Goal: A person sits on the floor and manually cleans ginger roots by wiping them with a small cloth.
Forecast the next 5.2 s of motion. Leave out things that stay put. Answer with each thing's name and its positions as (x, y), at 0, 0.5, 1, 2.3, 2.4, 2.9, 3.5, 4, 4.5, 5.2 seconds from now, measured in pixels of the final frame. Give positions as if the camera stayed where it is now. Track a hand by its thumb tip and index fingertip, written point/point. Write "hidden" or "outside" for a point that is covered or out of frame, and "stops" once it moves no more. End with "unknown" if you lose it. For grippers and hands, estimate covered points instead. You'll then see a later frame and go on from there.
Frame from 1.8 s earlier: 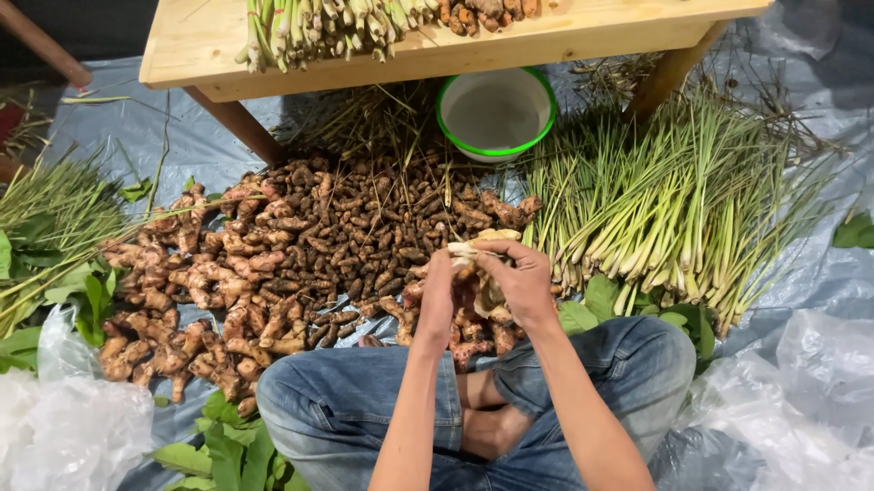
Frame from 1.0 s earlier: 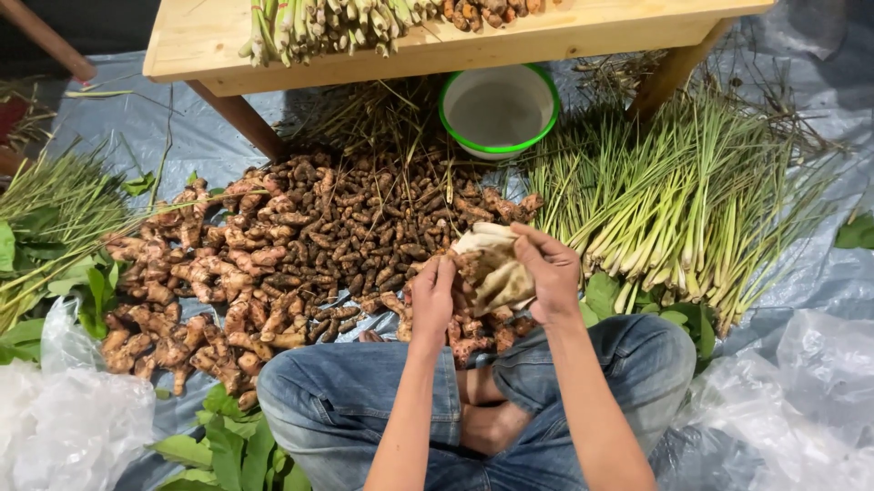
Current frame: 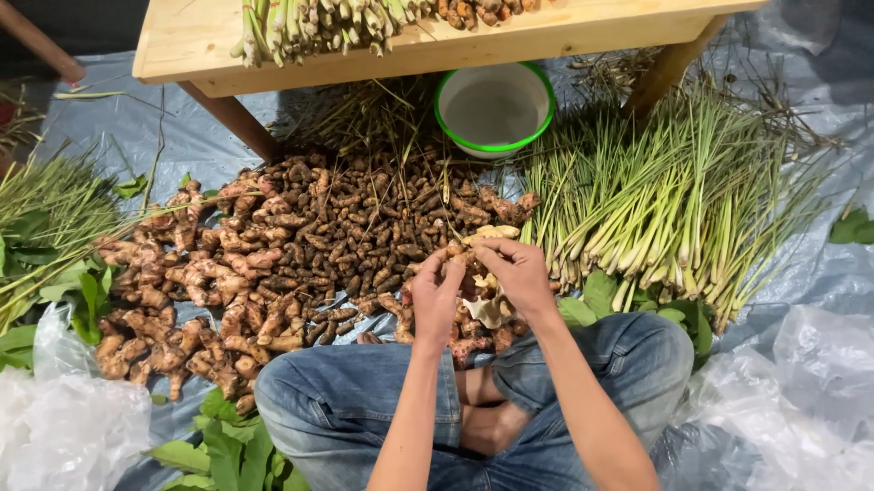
small stained white cloth: (486, 300) (475, 311) (475, 293) (513, 77) (507, 109) (490, 210) (469, 207) (505, 209) (490, 216) (517, 239)
small brown ginger root: (463, 254) (460, 245) (465, 214) hidden hidden hidden hidden hidden hidden hidden
left hand: (453, 260)/(455, 250) (459, 250)/(456, 235) (449, 211)/(465, 209) (487, 80)/(469, 41) (509, 124)/(486, 72) (493, 152)/(499, 144) (508, 193)/(500, 156) (495, 222)/(509, 213) (552, 257)/(545, 206) (496, 231)/(507, 229)
right hand: (476, 250)/(472, 242) (461, 257)/(458, 249) (461, 231)/(457, 232) (502, 22)/(504, 8) (488, 68)/(483, 48) (506, 217)/(496, 208) (579, 203)/(510, 182) (522, 261)/(522, 234) (539, 227)/(515, 209) (511, 231)/(502, 232)

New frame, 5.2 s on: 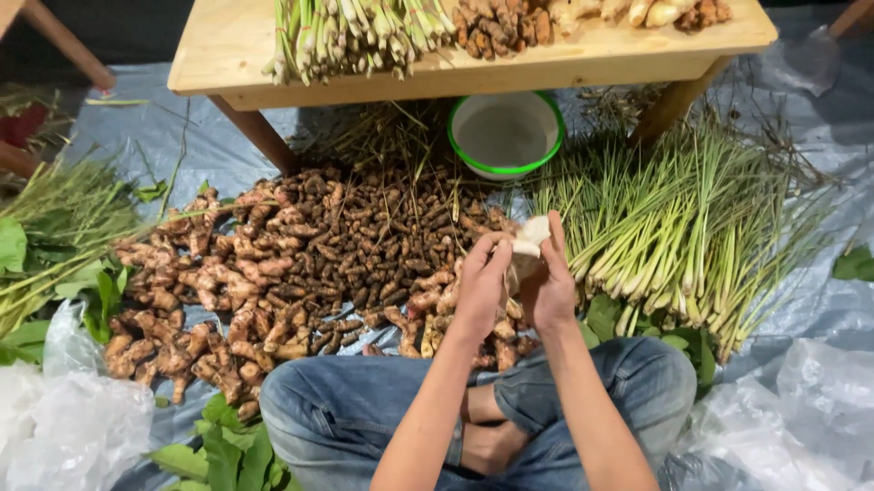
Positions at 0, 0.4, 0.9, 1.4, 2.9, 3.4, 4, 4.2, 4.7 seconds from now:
small stained white cloth: (527, 248) (506, 270) (502, 245) (519, 263) (517, 286) (528, 273) (507, 259) (520, 247) (540, 269)
left hand: (507, 240)/(518, 238) (484, 250)/(491, 241) (505, 249)/(508, 245) (562, 319)/(573, 301) (519, 303)/(507, 278) (520, 282)/(518, 278) (546, 296)/(543, 251) (559, 311)/(547, 261) (529, 275)/(526, 234)
right hand: (521, 240)/(512, 241) (508, 230)/(510, 242) (522, 276)/(513, 271) (518, 283)/(508, 271) (515, 264)/(497, 273) (519, 280)/(503, 272) (532, 295)/(515, 288) (544, 305)/(527, 298) (562, 307)/(541, 300)

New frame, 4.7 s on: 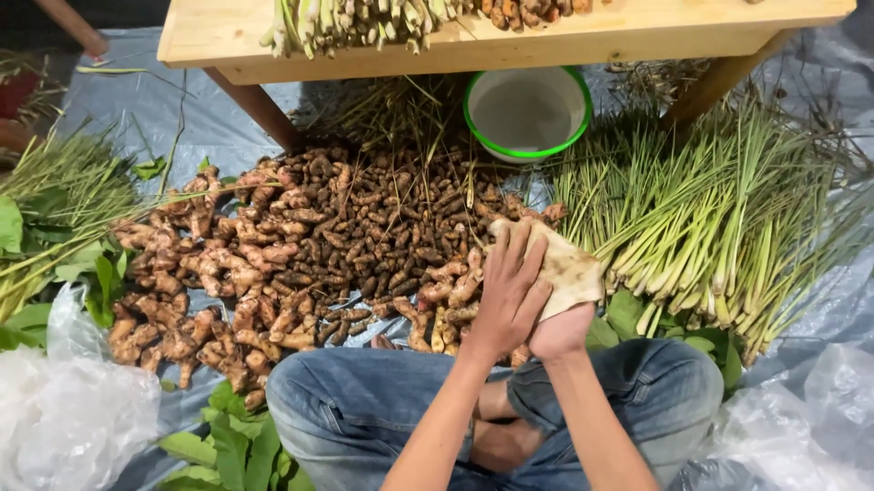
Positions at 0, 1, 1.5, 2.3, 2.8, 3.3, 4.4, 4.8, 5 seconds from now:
small stained white cloth: (557, 267) (558, 247) (564, 249) (537, 236) (529, 251) (514, 252) (498, 284) (534, 259) (526, 259)
left hand: (547, 280)/(546, 235) (482, 270)/(473, 230) (500, 287)/(501, 256) (578, 319)/(541, 246) (510, 257)/(523, 250) (590, 299)/(577, 262) (462, 245)/(439, 229) (541, 294)/(539, 293) (560, 298)/(557, 299)
right hand: (578, 305)/(556, 296) (586, 310)/(560, 301) (594, 312)/(564, 302) (592, 323)/(560, 311) (598, 330)/(564, 316) (589, 331)/(554, 318) (571, 274)/(511, 252) (591, 260)/(541, 241) (587, 261)/(546, 249)

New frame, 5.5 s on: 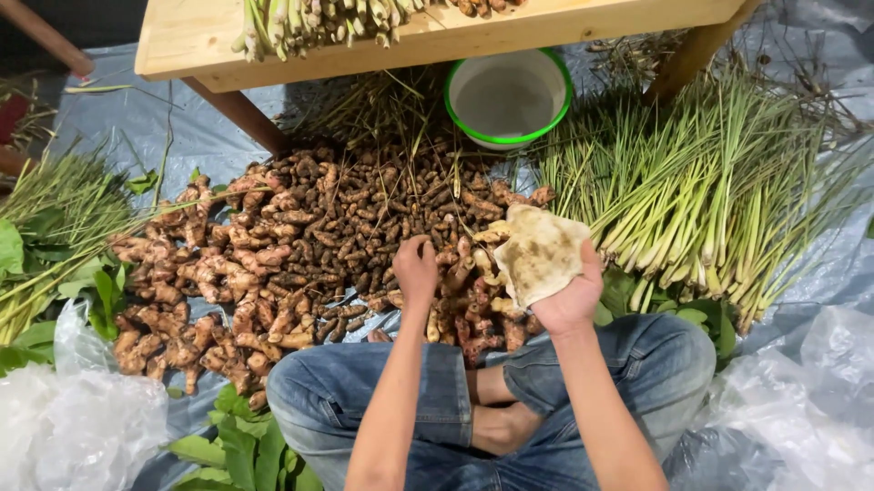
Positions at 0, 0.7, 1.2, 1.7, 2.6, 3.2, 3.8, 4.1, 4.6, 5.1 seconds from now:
small stained white cloth: (541, 254) (510, 254) (508, 258) (500, 264) (502, 275) (514, 270) stops
small brown ginger root: hidden hidden (460, 224) (467, 245) (473, 256) (471, 250) (469, 251) stops
left hand: (425, 242)/(428, 238) (444, 243)/(426, 238) (455, 231)/(448, 220) (463, 243)/(469, 229) (473, 255)/(484, 261) (461, 249)/(479, 248) (466, 252)/(477, 248) (463, 254)/(475, 243) (467, 258)/(475, 245) (469, 257)/(476, 265)
right hand: (587, 241)/(552, 217) (550, 232)/(516, 222) (510, 251)/(509, 242) (476, 271)/(484, 246) (477, 276)/(486, 250) (493, 266)/(493, 259) (472, 279)/(490, 264) (479, 280)/(486, 258) (471, 279)/(484, 261) (468, 288)/(485, 269)

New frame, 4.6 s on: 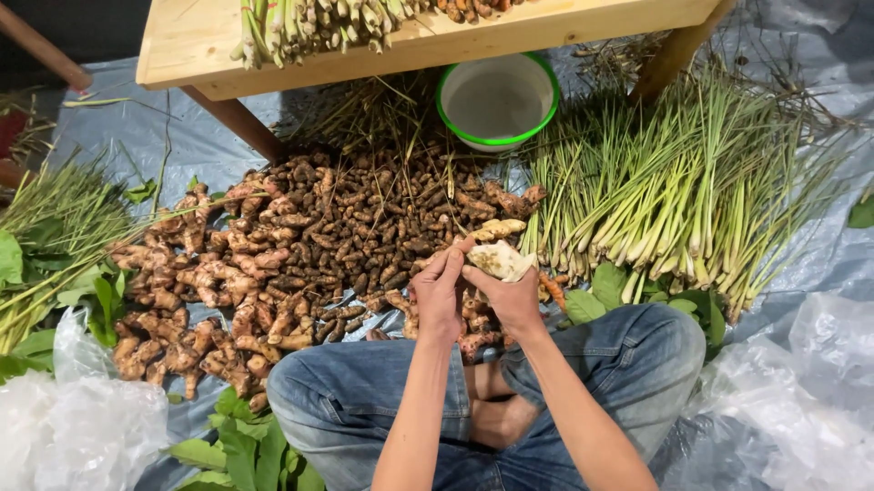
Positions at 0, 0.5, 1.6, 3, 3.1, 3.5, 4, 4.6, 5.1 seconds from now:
left hand: (459, 251)/(467, 238) (461, 250)/(468, 258) (443, 239)/(451, 248) (448, 243)/(456, 240) (449, 242)/(455, 240) (453, 243)/(459, 245) (451, 240)/(459, 241) (443, 240)/(455, 243) (446, 240)/(453, 255)

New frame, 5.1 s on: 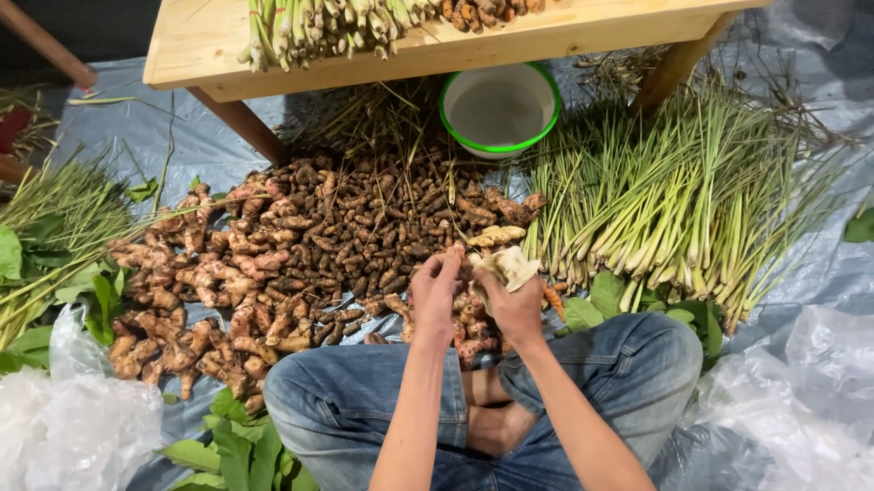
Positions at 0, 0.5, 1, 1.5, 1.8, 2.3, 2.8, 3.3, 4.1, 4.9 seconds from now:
small stained white cloth: (509, 267) (510, 265) (508, 267) (509, 269) (500, 271) (511, 276) (486, 266) (501, 269) stops
left hand: (454, 249)/(460, 264) (469, 255)/(476, 249) (464, 251)/(467, 250) (461, 252)/(467, 258) (467, 250)/(467, 246) (463, 256)/(466, 252) (449, 253)/(457, 249) (469, 267)/(470, 260) (465, 260)/(471, 264) (462, 259)/(468, 259)
right hand: (473, 272)/(480, 266) (481, 270)/(491, 262) (486, 267)/(480, 267) (494, 266)/(491, 269) (474, 279)/(483, 266) (490, 265)/(492, 269) (466, 280)/(471, 264) (485, 263)/(486, 259) (486, 265)/(488, 259) (500, 260)/(499, 252)

